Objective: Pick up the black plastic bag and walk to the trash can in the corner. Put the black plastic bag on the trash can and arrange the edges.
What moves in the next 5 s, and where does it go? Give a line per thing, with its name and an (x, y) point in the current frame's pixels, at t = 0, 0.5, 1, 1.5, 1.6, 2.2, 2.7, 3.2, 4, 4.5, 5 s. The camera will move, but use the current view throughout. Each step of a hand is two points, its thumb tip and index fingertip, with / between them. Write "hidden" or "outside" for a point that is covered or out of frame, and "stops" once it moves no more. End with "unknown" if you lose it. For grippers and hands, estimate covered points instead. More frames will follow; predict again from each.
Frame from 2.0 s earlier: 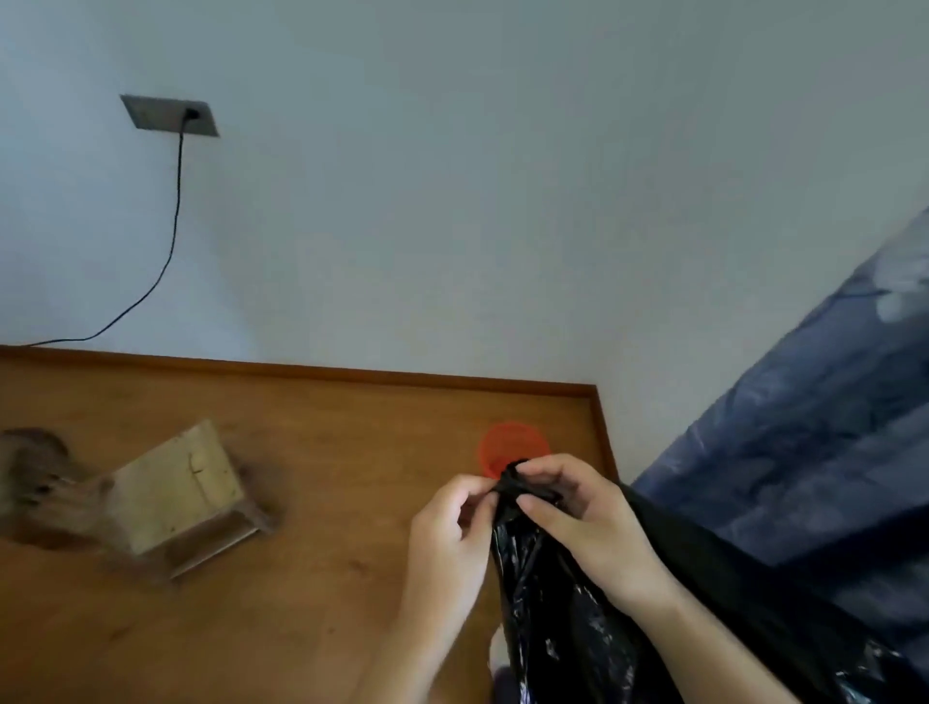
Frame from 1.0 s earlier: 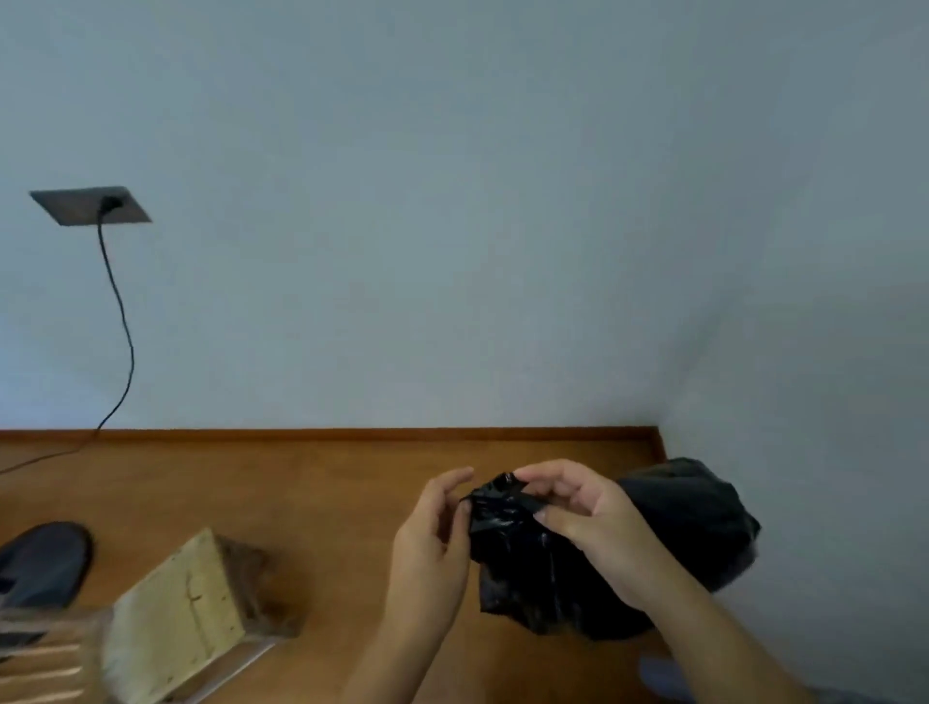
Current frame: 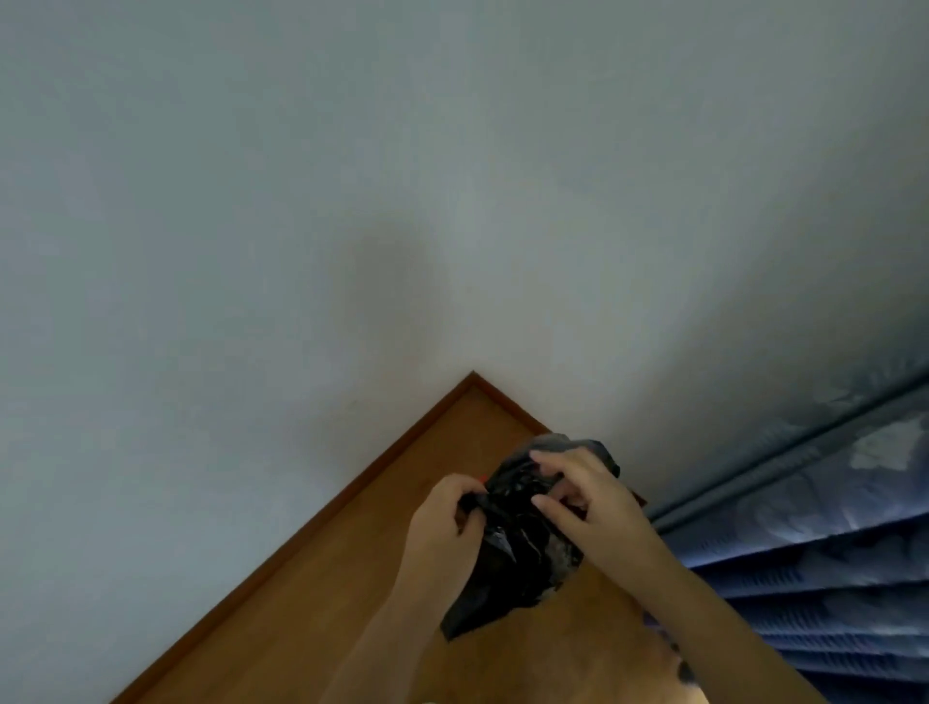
black plastic bag: (523, 534) (462, 551) (450, 514) (467, 512) (468, 513) (467, 522) (477, 526) (477, 518) (483, 530) stops
left hand: (475, 504)/(494, 500) (422, 540)/(452, 542) (410, 503)/(417, 502) (424, 489)/(430, 497) (424, 487)/(430, 495) (423, 505)/(430, 509) (470, 538)/(465, 508) (470, 541)/(469, 514) (482, 547)/(485, 544) (483, 534)/(486, 521) (482, 547)/(486, 546)
right hand: (530, 495)/(522, 455) (500, 529)/(493, 517) (479, 521)/(483, 484) (489, 527)/(495, 500) (499, 526)/(502, 515) (487, 548)/(492, 547) (489, 536)/(493, 503) (496, 547)/(503, 540) (508, 543)/(501, 539) (520, 545)/(523, 522) (506, 549)/(502, 532)

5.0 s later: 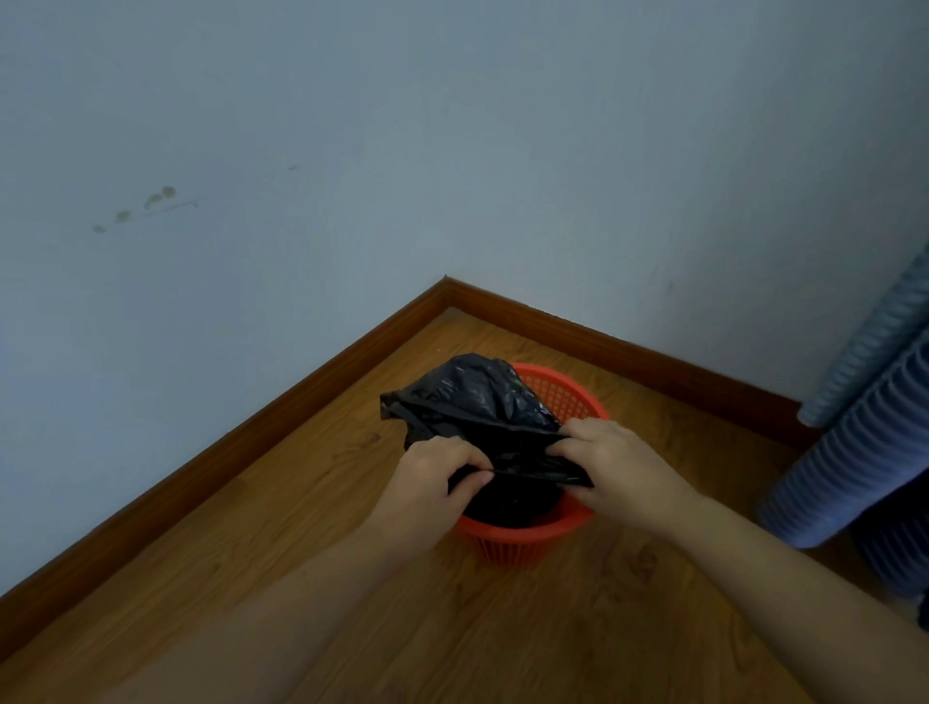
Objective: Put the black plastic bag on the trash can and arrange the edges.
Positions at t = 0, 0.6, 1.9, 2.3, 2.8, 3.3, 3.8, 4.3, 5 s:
black plastic bag: (486, 435) (505, 442) (477, 456) (481, 453) (491, 506) (477, 519) (468, 531) (484, 553) (488, 577)
red mesh trash can: (518, 464) (518, 464) (518, 464) (518, 464) (499, 512) (487, 519) (474, 525) (477, 535) (481, 549)
left hand: (488, 469)/(497, 468) (513, 526)/(503, 526) (374, 494)/(395, 492) (398, 471)/(377, 445) (392, 492)/(395, 468) (369, 523)/(370, 484) (396, 443)/(382, 423) (390, 472)/(390, 470) (404, 481)/(393, 480)
right hand: (551, 477)/(534, 442) (587, 461)/(598, 459) (570, 482)/(571, 460) (595, 440)/(587, 437) (551, 450)/(557, 425) (563, 462)/(573, 473) (551, 488)/(553, 487) (554, 502)/(555, 483) (550, 492)/(527, 491)

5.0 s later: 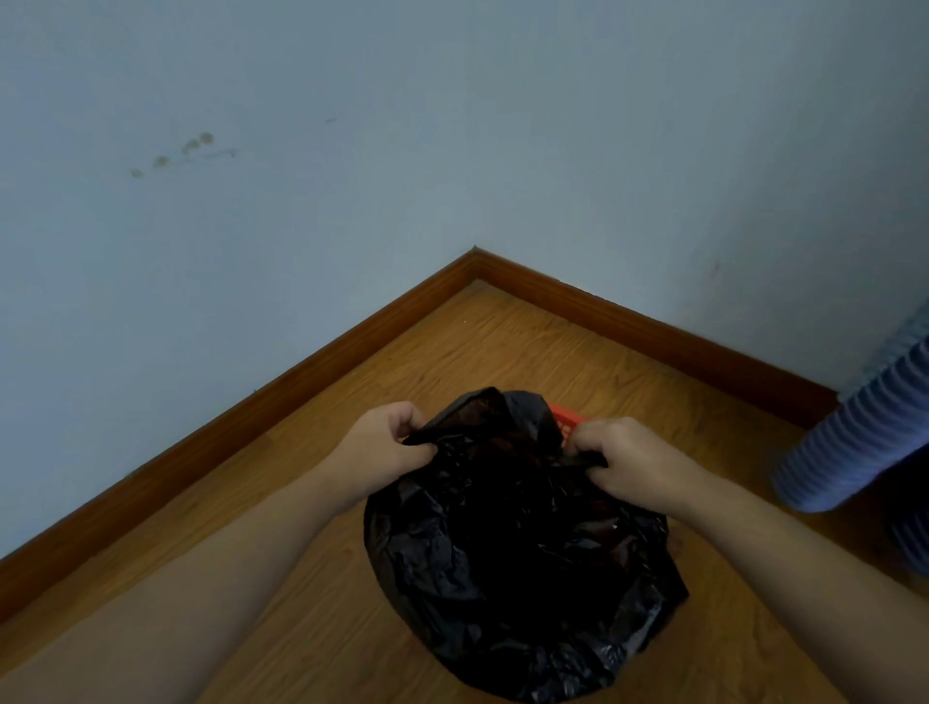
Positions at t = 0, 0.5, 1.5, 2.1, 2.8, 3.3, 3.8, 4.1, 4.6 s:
black plastic bag: (520, 544) (509, 533) (516, 520) (515, 510) (518, 521) (522, 529) (524, 536) (525, 537) (527, 525)
left hand: (437, 445)/(428, 443) (429, 423)/(405, 445) (415, 409)/(409, 429) (420, 397)/(398, 429) (424, 408)/(433, 406) (440, 407)/(438, 435) (428, 411)/(420, 435) (416, 408)/(412, 442) (430, 427)/(425, 424)
right hand: (585, 466)/(561, 464) (563, 431)/(573, 435) (594, 397)/(591, 412) (600, 382)/(597, 393) (591, 386)/(592, 398) (594, 386)/(592, 398) (591, 396)/(592, 410) (598, 401)/(597, 413) (587, 387)/(594, 364)

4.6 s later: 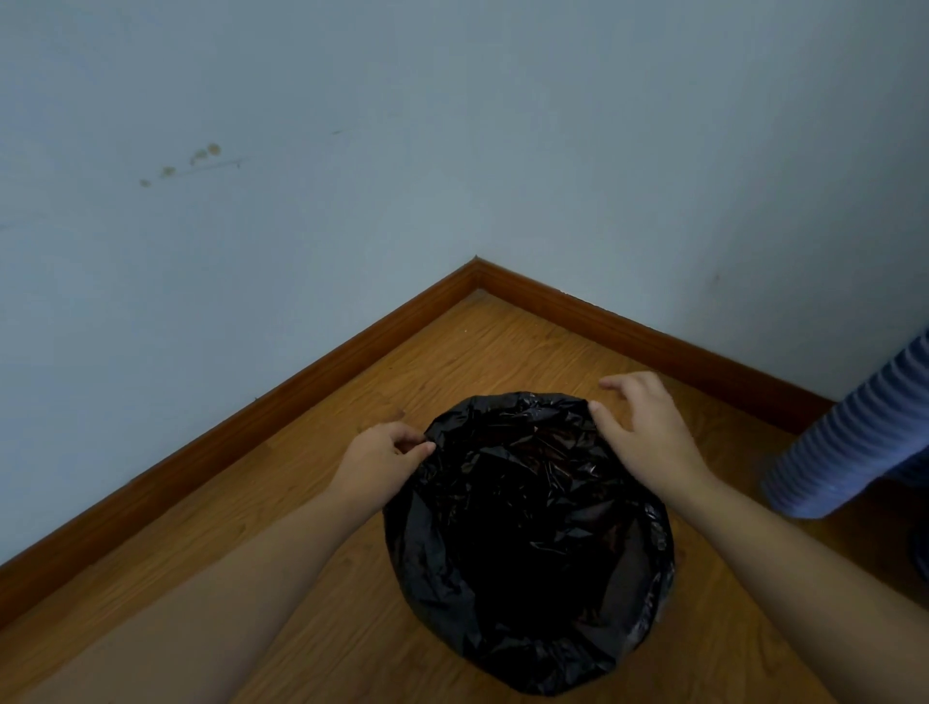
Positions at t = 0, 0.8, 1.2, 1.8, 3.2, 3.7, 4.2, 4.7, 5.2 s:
black plastic bag: (528, 537) (542, 568) (537, 578) (554, 590) (508, 606) (528, 589) (548, 585) (537, 596) (536, 600)
left hand: (431, 437)/(427, 434) (423, 493)/(424, 488) (445, 479)/(465, 461) (456, 486)/(452, 483) (487, 482)/(487, 470) (451, 471)/(443, 466) (483, 457)/(457, 438) (498, 467)/(499, 451) (494, 478)/(488, 465)
right hand: (589, 398)/(596, 375) (594, 482)/(584, 465) (494, 443)/(479, 407) (533, 457)/(535, 444) (494, 488)/(489, 467) (531, 471)/(541, 455) (550, 468)/(556, 453) (521, 488)/(521, 452) (505, 471)/(499, 453)

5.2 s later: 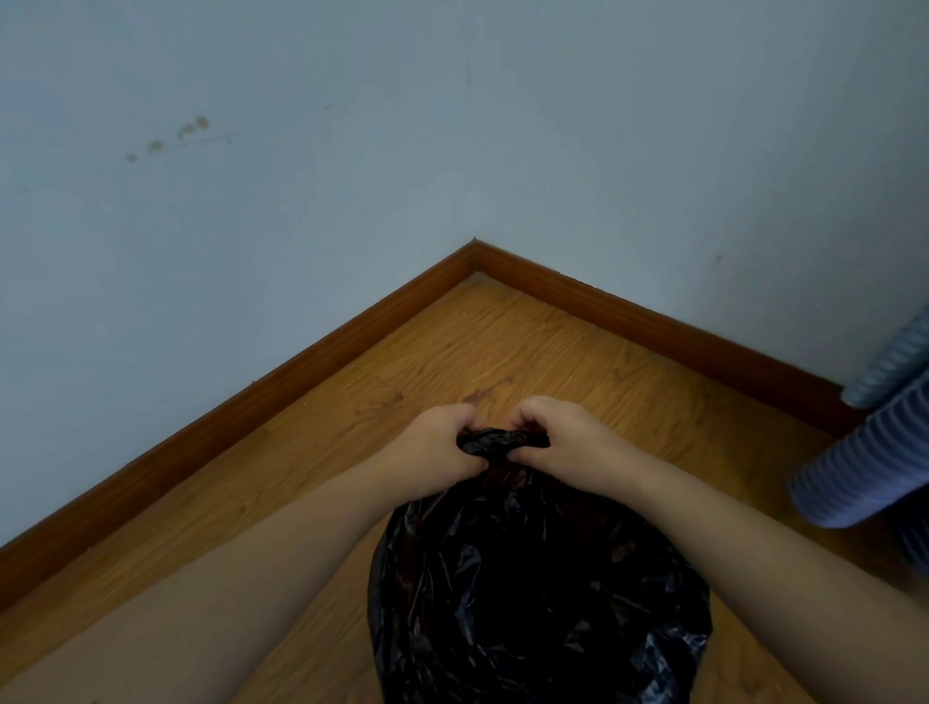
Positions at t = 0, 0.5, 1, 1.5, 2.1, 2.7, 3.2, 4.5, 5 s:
black plastic bag: (534, 578) (535, 577) (523, 581) (523, 563) (494, 575) (508, 580) stops
left hand: (493, 459)/(487, 445) (489, 452)/(481, 440) (515, 454)/(507, 423) (456, 441)/(442, 441) (493, 440)/(494, 422) (489, 452)/(485, 438) (482, 441)/(476, 428) (478, 445)/(475, 428) (492, 443)/(489, 432)
right hand: (504, 451)/(498, 434) (507, 456)/(517, 438) (499, 458)/(503, 444) (546, 443)/(551, 424) (507, 456)/(512, 435) (505, 446)/(502, 435) (520, 451)/(525, 434) (501, 448)/(499, 426) (504, 460)/(510, 436)

